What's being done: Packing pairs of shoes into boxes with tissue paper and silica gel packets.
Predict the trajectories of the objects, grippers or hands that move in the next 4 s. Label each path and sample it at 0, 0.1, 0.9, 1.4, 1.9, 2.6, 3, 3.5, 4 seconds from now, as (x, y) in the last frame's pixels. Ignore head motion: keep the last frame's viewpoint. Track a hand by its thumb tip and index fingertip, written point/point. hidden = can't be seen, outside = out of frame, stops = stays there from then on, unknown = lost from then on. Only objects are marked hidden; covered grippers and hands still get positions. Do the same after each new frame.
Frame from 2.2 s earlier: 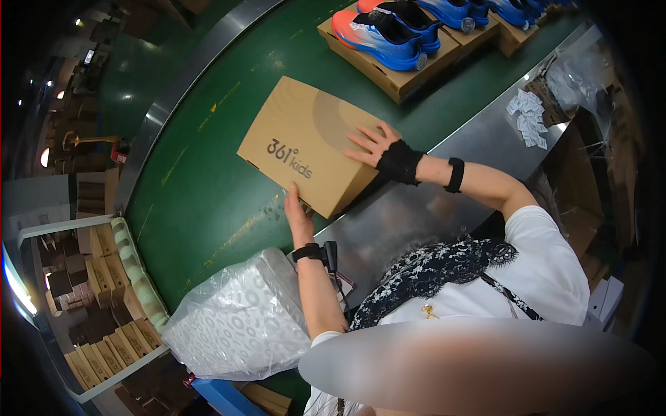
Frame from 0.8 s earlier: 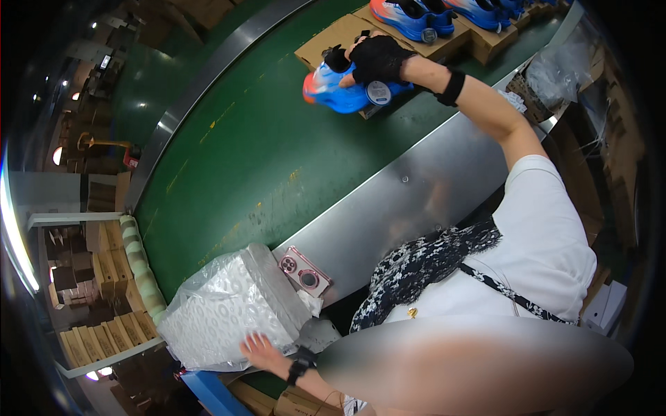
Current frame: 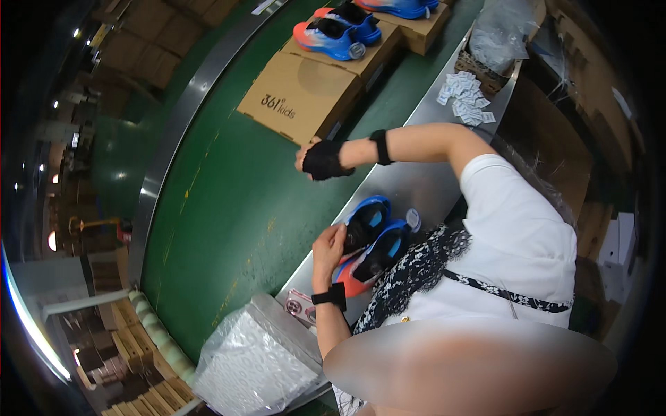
brown 361° kids shoebox: (300, 99) (304, 94) (309, 155) (304, 161) stops
patterned white tissue paper sheet: hidden hidden hidden hidden hidden hidden (265, 350) (224, 312) (279, 199)
bunch of silica gel packets: hidden hidden (461, 97) (451, 126) (305, 126) (320, 155) (384, 122) (432, 146) (432, 146)
left hand: (342, 227)/(338, 225) (344, 228)/(340, 226) (316, 239)/(310, 237) (267, 272)/(267, 265) (251, 355)/(253, 350) (269, 348)/(258, 349) (264, 358)/(258, 360) (187, 322)/(186, 317) (278, 207)/(253, 196)
right hand: (310, 175)/(306, 166) (304, 151)/(295, 142) (445, 101)/(457, 93) (444, 124)/(444, 119) (315, 127)/(307, 117) (328, 152)/(315, 142) (390, 121)/(381, 108) (382, 157)/(376, 132) (321, 87)/(314, 70)

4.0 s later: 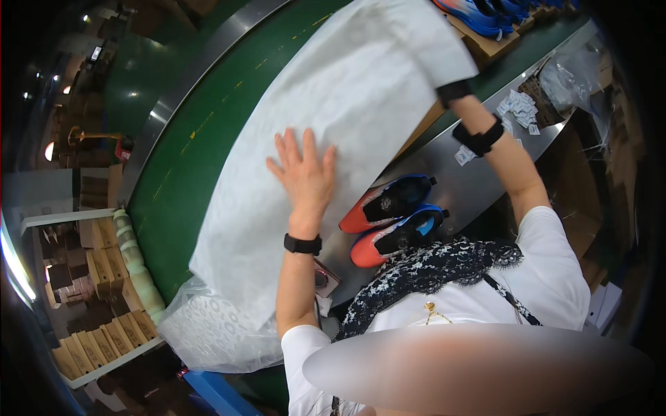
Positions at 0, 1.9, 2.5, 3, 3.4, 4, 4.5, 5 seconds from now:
brown 361° kids shoebox: (421, 127) (421, 127) (421, 127) (319, 128) (290, 158) (329, 175) (402, 193) (236, 317)
blue and orange sneaker: (398, 236) (384, 203) (280, 165) (304, 145) hidden hidden hidden hidden
blue and orange sneaker: (410, 14) (410, 14) (410, 14) (410, 14) (410, 14) (410, 14) (410, 14) (345, 44)
blue and orange sneaker: (440, 13) (440, 13) (440, 13) (440, 13) (440, 13) (440, 13) (440, 13) (376, 24)
patterned white tissue paper sheet: (323, 146) (332, 122) (329, 110) (329, 110) hidden hidden hidden hidden
left hand: (328, 151)/(305, 132) (334, 182)/(321, 182) (301, 197)/(284, 189) (312, 159)/(321, 162) (271, 199)/(277, 197) (296, 218)/(302, 204) (362, 239)/(341, 208) (277, 338)/(268, 323)
right hand: (405, 53)/(404, 34) (416, 211)/(422, 199) (344, 201)/(336, 196) (361, 165)/(365, 162) (356, 166)/(336, 158) (399, 210)/(382, 198) (309, 141)/(332, 128) (366, 64)/(368, 47)

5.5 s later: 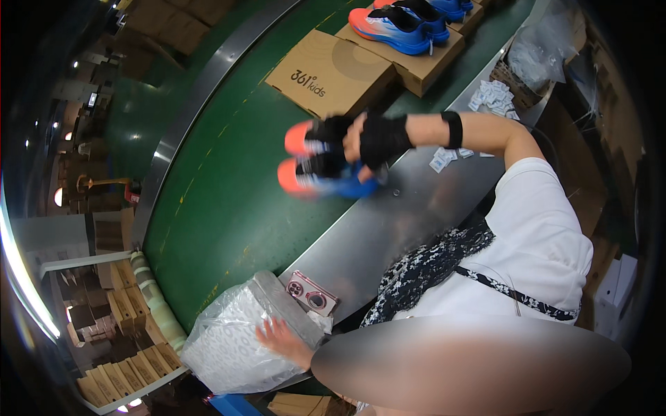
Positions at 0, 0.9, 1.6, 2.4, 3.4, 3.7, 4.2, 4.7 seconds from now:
brown 361° kids shoebox: (331, 78) (326, 103) (341, 118) (326, 137) stops
blue and orange sneaker: (325, 177) (391, 251) stops
blue and orange sneaker: (323, 137) (375, 218) stops
patterned white tissue paper sheet: hidden hidden hidden (249, 341) (242, 347) (235, 337) (250, 252) (328, 144)
white silica gel packet: hidden hidden (435, 152) (291, 182) (291, 182) (291, 182) hidden hidden
white silica gel packet: hidden hidden hidden (309, 181) (405, 159) (422, 168) (428, 170) (428, 170)
left hand: (262, 335)/(257, 328) (330, 189)/(311, 177) (331, 211)/(326, 208) (268, 331)/(255, 335) (256, 334)/(253, 336) (193, 348)/(199, 338) (249, 171)/(246, 153) (277, 222)/(262, 214)
right hand: (365, 179)/(363, 157) (323, 151)/(316, 138) (434, 160)/(436, 159) (323, 162)/(323, 160) (410, 164)/(411, 158) (423, 165)/(421, 153) (289, 172)/(265, 148) (441, 16)/(430, 14)

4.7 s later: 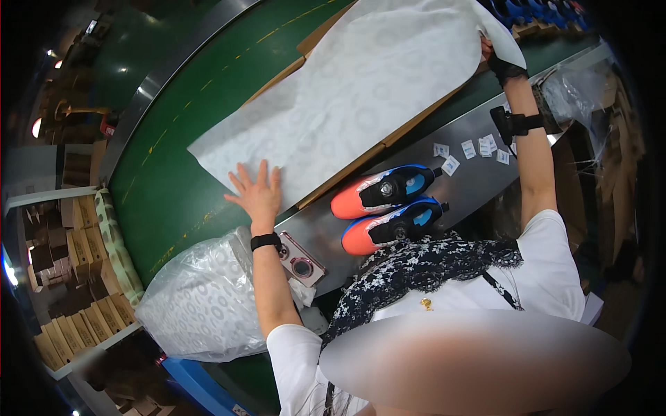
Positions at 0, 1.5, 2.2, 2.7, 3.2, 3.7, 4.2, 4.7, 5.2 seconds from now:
brown 361° kids shoebox: (369, 140) (369, 140) (369, 140) (331, 121) (299, 130) (293, 129) (179, 284) hidden hidden
blue and orange sneaker: (393, 226) (393, 226) (385, 195) (294, 132) hidden hidden hidden hidden hidden
blue and orange sneaker: (440, 32) (440, 32) (440, 32) (440, 32) (440, 32) (440, 32) (440, 32) (379, 66) (384, 231)
blue and orange sneaker: (439, 29) (439, 29) (439, 29) (439, 29) (439, 29) (439, 29) (439, 29) (398, 45) (346, 206)
left hand: (275, 173)/(261, 163) (316, 156)/(310, 151) (376, 210)/(353, 187) (286, 135)/(303, 144) (245, 179)/(259, 174) (258, 164)/(276, 154) (234, 301)/(206, 306) (220, 351)/(221, 345) (367, 177)/(361, 174)
right hand: (485, 28)/(475, 23) (328, 150)/(325, 139) (415, 178)/(412, 183) (372, 156)/(371, 159) (366, 142)/(350, 126) (353, 128)/(329, 116) (416, 70)/(417, 44) (403, 74)/(405, 49) (384, 206)/(381, 192)

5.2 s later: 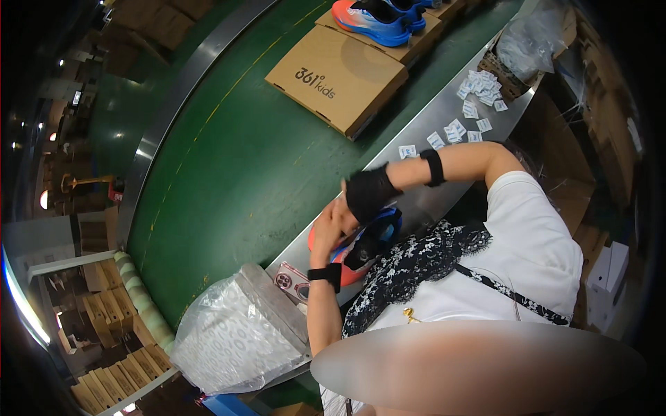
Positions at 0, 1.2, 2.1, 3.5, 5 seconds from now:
brown 361° kids shoebox: (336, 81) (308, 135) (311, 158) stops
blue and orange sneaker: (333, 231) (353, 214) (353, 214) (353, 214) (282, 180)
patterned white tissue paper sheet: hidden (233, 332) (232, 334) (244, 213) (310, 122)
white silica gel packet: (408, 152) (407, 158) (286, 157) hidden hidden
left hand: (336, 202)/(334, 200) (333, 198)/(325, 199) (252, 321)/(240, 325) (270, 170)/(243, 157) (232, 187)/(244, 176)
right hand: (357, 225)/(353, 212) (409, 166)/(409, 152) (374, 163)/(379, 159) (317, 97)/(326, 73) (293, 190)/(297, 184)

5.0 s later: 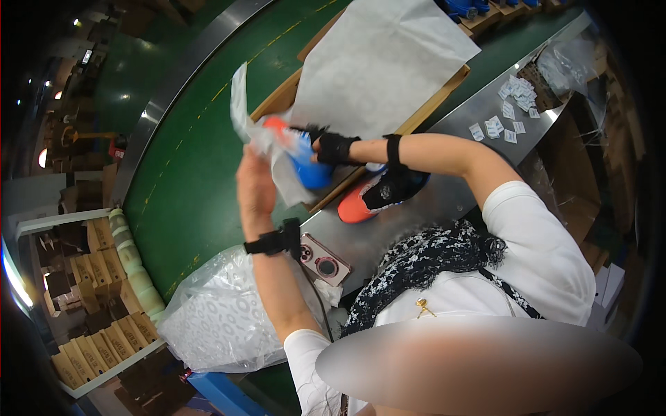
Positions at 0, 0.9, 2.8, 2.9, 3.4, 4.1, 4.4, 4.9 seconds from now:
brown 361° kids shoebox: (364, 120) (364, 120) (220, 205) hidden hidden hidden hidden hidden
brown 361° kids shoebox: (400, 41) (400, 41) (400, 41) (400, 41) (400, 41) (400, 41) (379, 37) (333, 73)
blue and orange sneaker: (382, 193) (355, 199) hidden hidden hidden hidden hidden hidden
pair of blue and orange sneakers: (422, 16) (422, 16) (422, 16) (422, 16) (379, 39) (386, 215) (380, 214) (380, 214)
patterned white tissue paper sheet: (354, 88) (334, 110) hidden hidden hidden hidden hidden hidden
left hand: (251, 150)/(264, 140) (365, 224)/(341, 196) (216, 242)/(235, 216) unknown
right hand: (312, 162)/(317, 157) (386, 196)/(389, 192) (369, 86)/(356, 61) (381, 75)/(374, 48) (382, 61)/(384, 40) (349, 110)/(351, 103) (351, 112)/(347, 106) (370, 110)/(357, 102)

